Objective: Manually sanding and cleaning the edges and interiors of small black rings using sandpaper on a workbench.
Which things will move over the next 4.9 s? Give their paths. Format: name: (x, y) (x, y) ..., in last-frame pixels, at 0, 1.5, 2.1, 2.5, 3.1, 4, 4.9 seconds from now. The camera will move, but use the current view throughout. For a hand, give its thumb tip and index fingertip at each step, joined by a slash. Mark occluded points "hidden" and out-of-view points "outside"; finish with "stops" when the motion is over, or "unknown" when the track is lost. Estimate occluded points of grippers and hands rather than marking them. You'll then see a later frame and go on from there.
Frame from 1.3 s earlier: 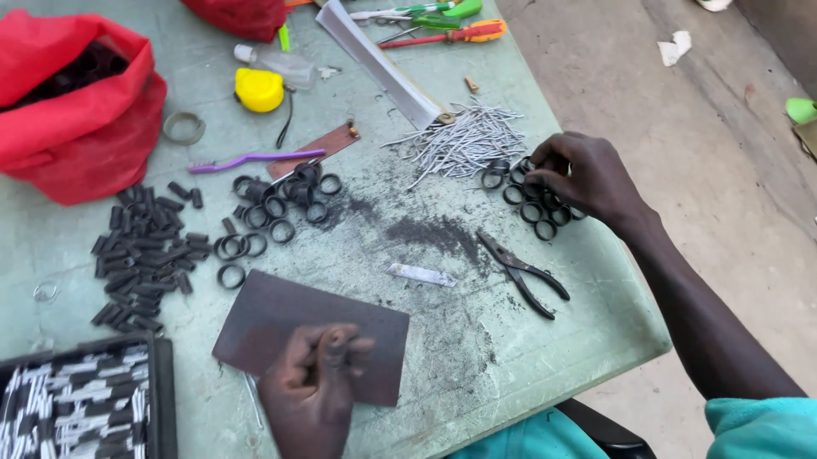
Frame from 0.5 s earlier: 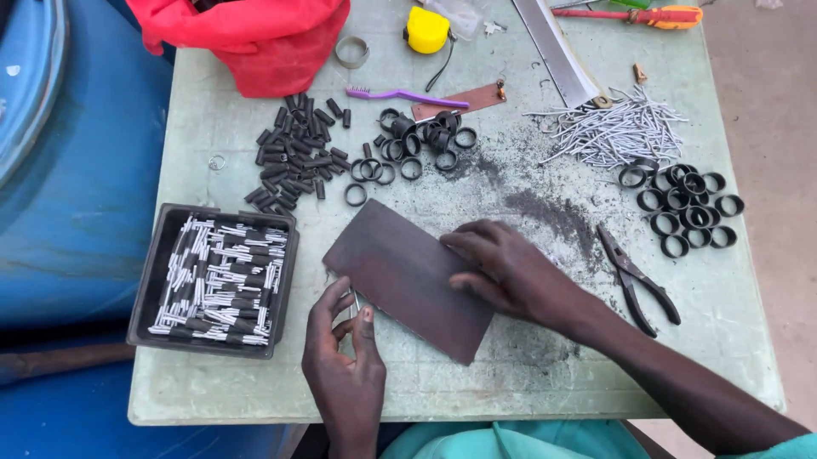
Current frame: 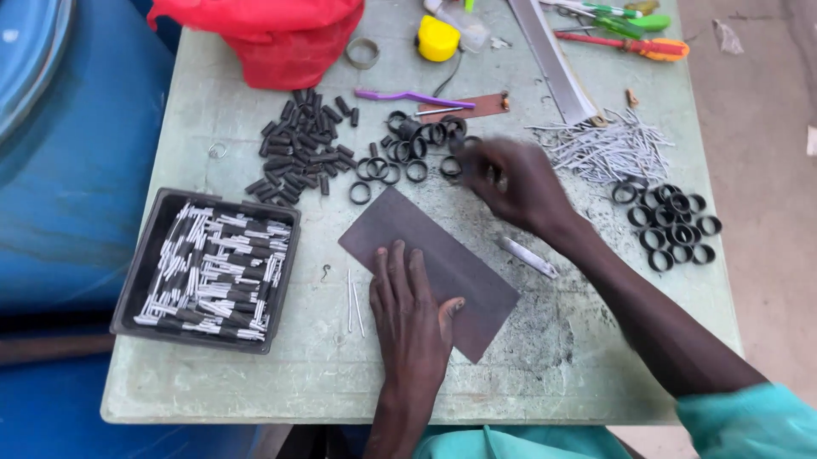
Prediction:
dark sandpaper sheet: (429, 274) (407, 272) (407, 270) (410, 269) (409, 272) (416, 275) (410, 268)
small black ring: (492, 175) hidden hidden hidden hidden (463, 288) (463, 286)
left hand: (459, 297)/(416, 251) (452, 311)/(386, 244) stops
right hand: (464, 176)/(460, 163) (424, 255)/(405, 234) (433, 261)/(411, 240) (437, 259)/(413, 238) (423, 271)/(407, 242) (459, 301)/(457, 281) (470, 292)/(456, 283)

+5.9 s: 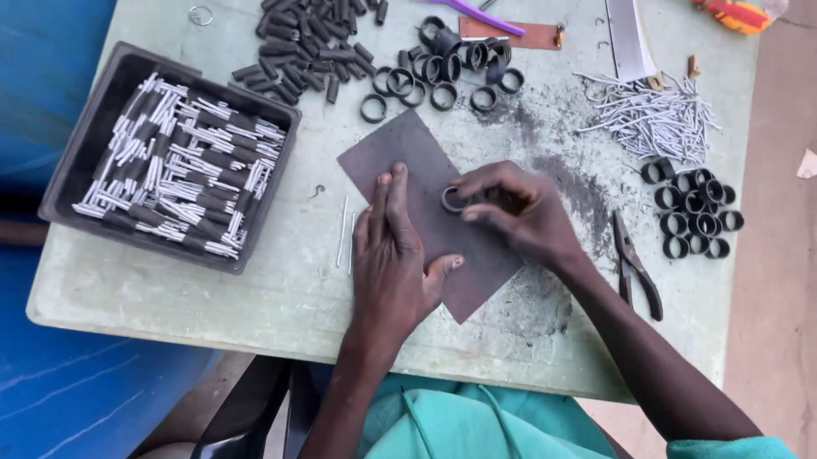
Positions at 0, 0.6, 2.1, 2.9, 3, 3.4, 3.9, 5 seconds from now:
small black ring: (454, 199) (487, 253) hidden hidden hidden (455, 220) (469, 239) hidden
right hand: (463, 214)/(460, 194) (493, 262)/(482, 260) (427, 176)/(444, 187) (428, 141)/(435, 159) (472, 241)/(476, 242) (453, 225)/(448, 215) (475, 250)/(461, 229) (468, 226)/(448, 197)

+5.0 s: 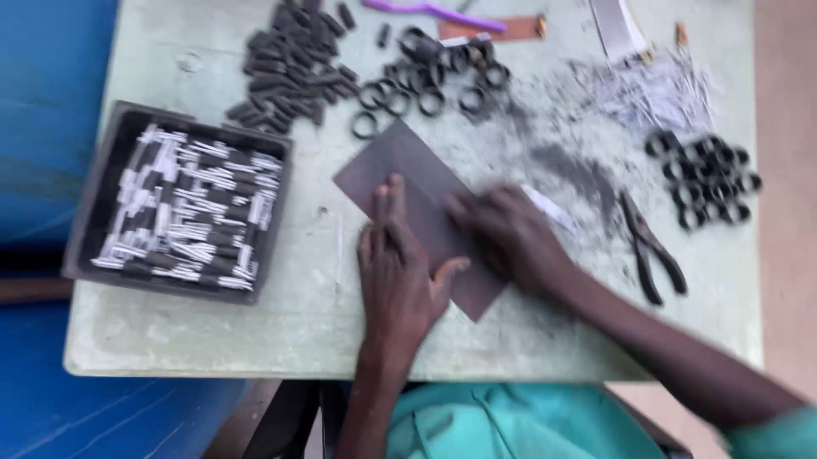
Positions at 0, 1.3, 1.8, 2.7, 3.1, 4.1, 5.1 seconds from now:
dark sandpaper sheet: (424, 219) (449, 216) stops
small metal blade: (550, 209) (546, 200) (608, 178) (582, 183) (599, 190) (583, 196) (581, 202)
small black ring: hidden (484, 188) (502, 190) (517, 200) (531, 191) (521, 189) (521, 193)
left hand: (466, 260)/(393, 189) (497, 205)/(487, 167) (506, 202)/(501, 170) (506, 185)/(524, 204) (529, 191)/(528, 168) stops
right hand: (470, 227)/(447, 201) (543, 209)/(552, 206) (584, 182)/(590, 181) (551, 183)/(549, 176) (561, 197)/(559, 192) (548, 197)/(542, 192) (549, 209)/(539, 207)

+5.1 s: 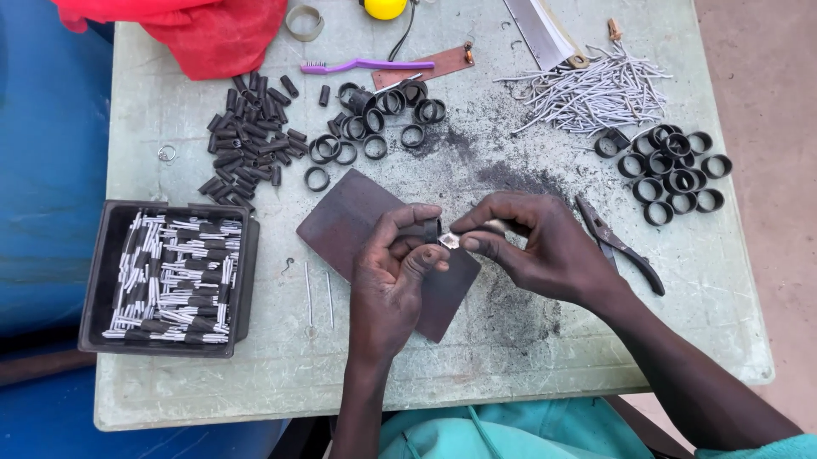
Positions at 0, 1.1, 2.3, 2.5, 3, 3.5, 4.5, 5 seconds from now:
small metal blade: (472, 236) (466, 230) (476, 232) (478, 239) (484, 233) (484, 230) (489, 230) (472, 223)
small black ring: (431, 231) (428, 240) (435, 235) (436, 234) (439, 233) (449, 238) (453, 240) (442, 240)
left hand: (433, 235)/(439, 209) (407, 223)/(438, 225) (457, 245)/(436, 209) (459, 247)/(437, 212) (430, 229)/(447, 216) (437, 221)/(461, 218) (439, 213)/(466, 228) (424, 209)/(457, 235)
right hand: (460, 242)/(452, 241) (455, 233)/(453, 231) (462, 239)/(455, 227) (468, 243)/(456, 234) (468, 236)/(464, 228) (472, 232)/(470, 225) (477, 235)/(477, 232) (472, 221)/(459, 224)

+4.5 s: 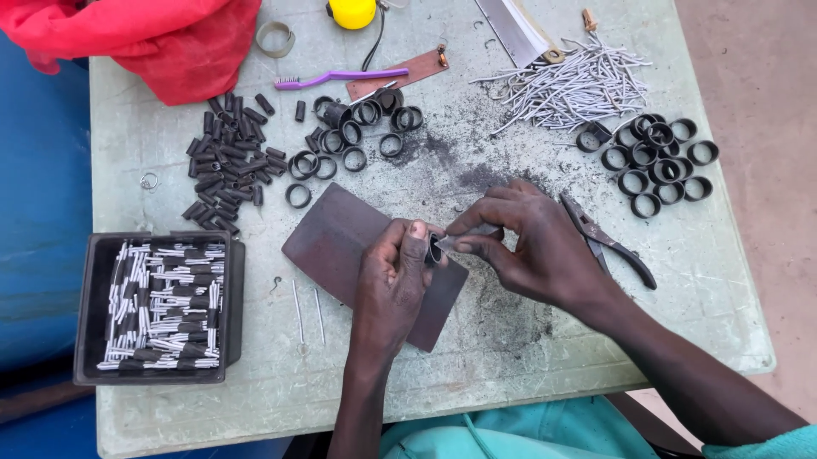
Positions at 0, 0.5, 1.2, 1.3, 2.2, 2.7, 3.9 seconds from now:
small metal blade: (468, 236) (449, 231) (468, 227) (472, 219) (481, 224) (456, 229) (476, 205)
small black ring: (433, 249) (423, 249) (433, 241) (442, 231) (432, 237) (420, 251) (422, 248)
left hand: (415, 223)/(445, 235) (402, 219)/(438, 242) (403, 228)/(438, 211) (435, 242)/(446, 217) (440, 249)/(430, 220) (404, 242)/(422, 229) (400, 244)/(439, 241)
right hand: (457, 242)/(457, 238) (449, 228)/(436, 233) (451, 242)/(447, 231) (452, 230)/(448, 221) (456, 234)/(458, 224) (446, 233)/(443, 235) (463, 215)/(466, 200)

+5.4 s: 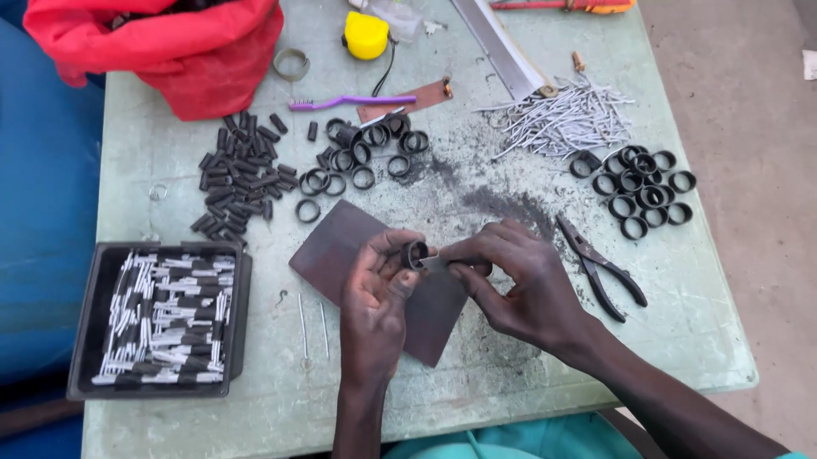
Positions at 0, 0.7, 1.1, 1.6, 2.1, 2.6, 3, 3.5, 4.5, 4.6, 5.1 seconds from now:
small metal blade: (453, 261) (469, 249) (473, 252) (467, 248) (453, 258) (462, 261) (687, 105) (537, 204) (493, 231) stops
small black ring: (415, 255) (430, 262) (425, 258) (427, 276) (421, 272) (432, 263) (664, 122) (644, 143) stops
small black ring: (411, 143) (411, 143) (411, 143) (411, 143) (411, 143) (411, 143) (411, 143) (411, 143) (439, 302) (420, 288) (437, 303)
left hand: (420, 265)/(413, 236) (431, 268)/(426, 245) (409, 263)/(429, 238) (400, 249)/(445, 290) (395, 245)/(434, 295) (415, 233)/(463, 287) (427, 256)/(443, 213) (412, 278)/(374, 237) (424, 319)/(359, 254) stops
right hand: (453, 268)/(444, 257) (447, 254)/(453, 247) (458, 262)/(461, 250) (452, 256)/(447, 254) (444, 257)/(442, 258) (438, 284)/(437, 248) (656, 133)/(666, 113) (523, 200)/(519, 199) (433, 308)/(418, 293) (415, 295)/(400, 278) (444, 302)/(412, 287)

